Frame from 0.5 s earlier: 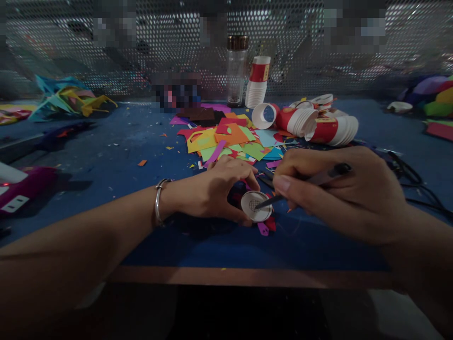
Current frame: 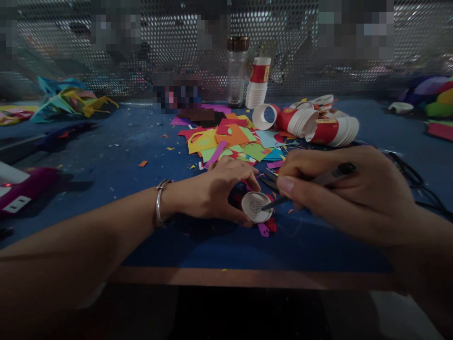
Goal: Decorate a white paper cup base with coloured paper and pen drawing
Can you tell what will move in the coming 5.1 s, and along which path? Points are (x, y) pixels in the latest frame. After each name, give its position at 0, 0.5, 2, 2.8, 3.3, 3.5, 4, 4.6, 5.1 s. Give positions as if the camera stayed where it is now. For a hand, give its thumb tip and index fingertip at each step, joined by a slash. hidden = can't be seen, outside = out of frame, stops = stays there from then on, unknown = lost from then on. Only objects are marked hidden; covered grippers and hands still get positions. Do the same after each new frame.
black pen: (308, 188) (312, 178) (298, 181) (306, 184) (309, 183) (308, 187) (310, 186) (305, 185) (303, 186)
right hand: (276, 180)/(301, 206) (281, 168)/(291, 193) (273, 176)/(284, 193) (279, 176)/(291, 196) (283, 173)/(296, 195) (280, 177)/(298, 200) (278, 176)/(312, 203) (274, 175)/(298, 201) (272, 178)/(294, 202)

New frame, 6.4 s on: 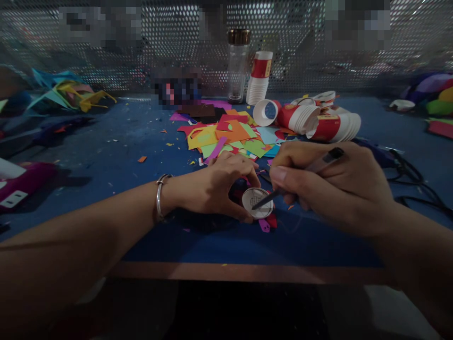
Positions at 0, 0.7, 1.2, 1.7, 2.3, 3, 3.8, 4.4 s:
right hand: (267, 170)/(287, 197) (270, 163)/(277, 188) (267, 164)/(278, 190) (265, 163)/(275, 186) (273, 160)/(284, 184) (273, 160)/(281, 181) (272, 165)/(278, 183) (273, 164)/(280, 187)

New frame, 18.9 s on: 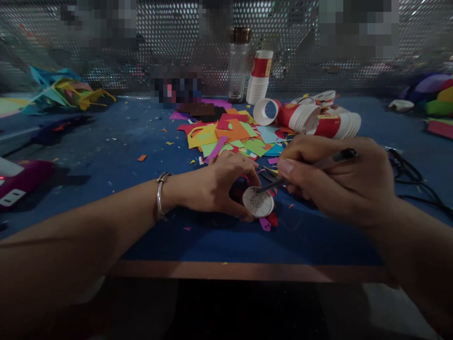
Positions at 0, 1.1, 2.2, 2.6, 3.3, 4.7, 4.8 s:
black pen: (306, 172) (304, 171) (312, 168) (313, 167) (317, 165) (321, 166) (320, 166)
white paper cup base with coloured paper decoration: (258, 201) (259, 202) (258, 201) (257, 202) (252, 199) stops
left hand: (256, 221)/(259, 192) (256, 221)/(258, 191) (253, 220)/(257, 191) (253, 222)/(258, 191) (245, 212)/(265, 187) (251, 227)/(256, 188) (256, 229)/(255, 189)
right hand: (279, 161)/(290, 185) (279, 160)/(291, 184) (285, 157)/(291, 179) (285, 156)/(292, 179) (287, 153)/(295, 179) stops

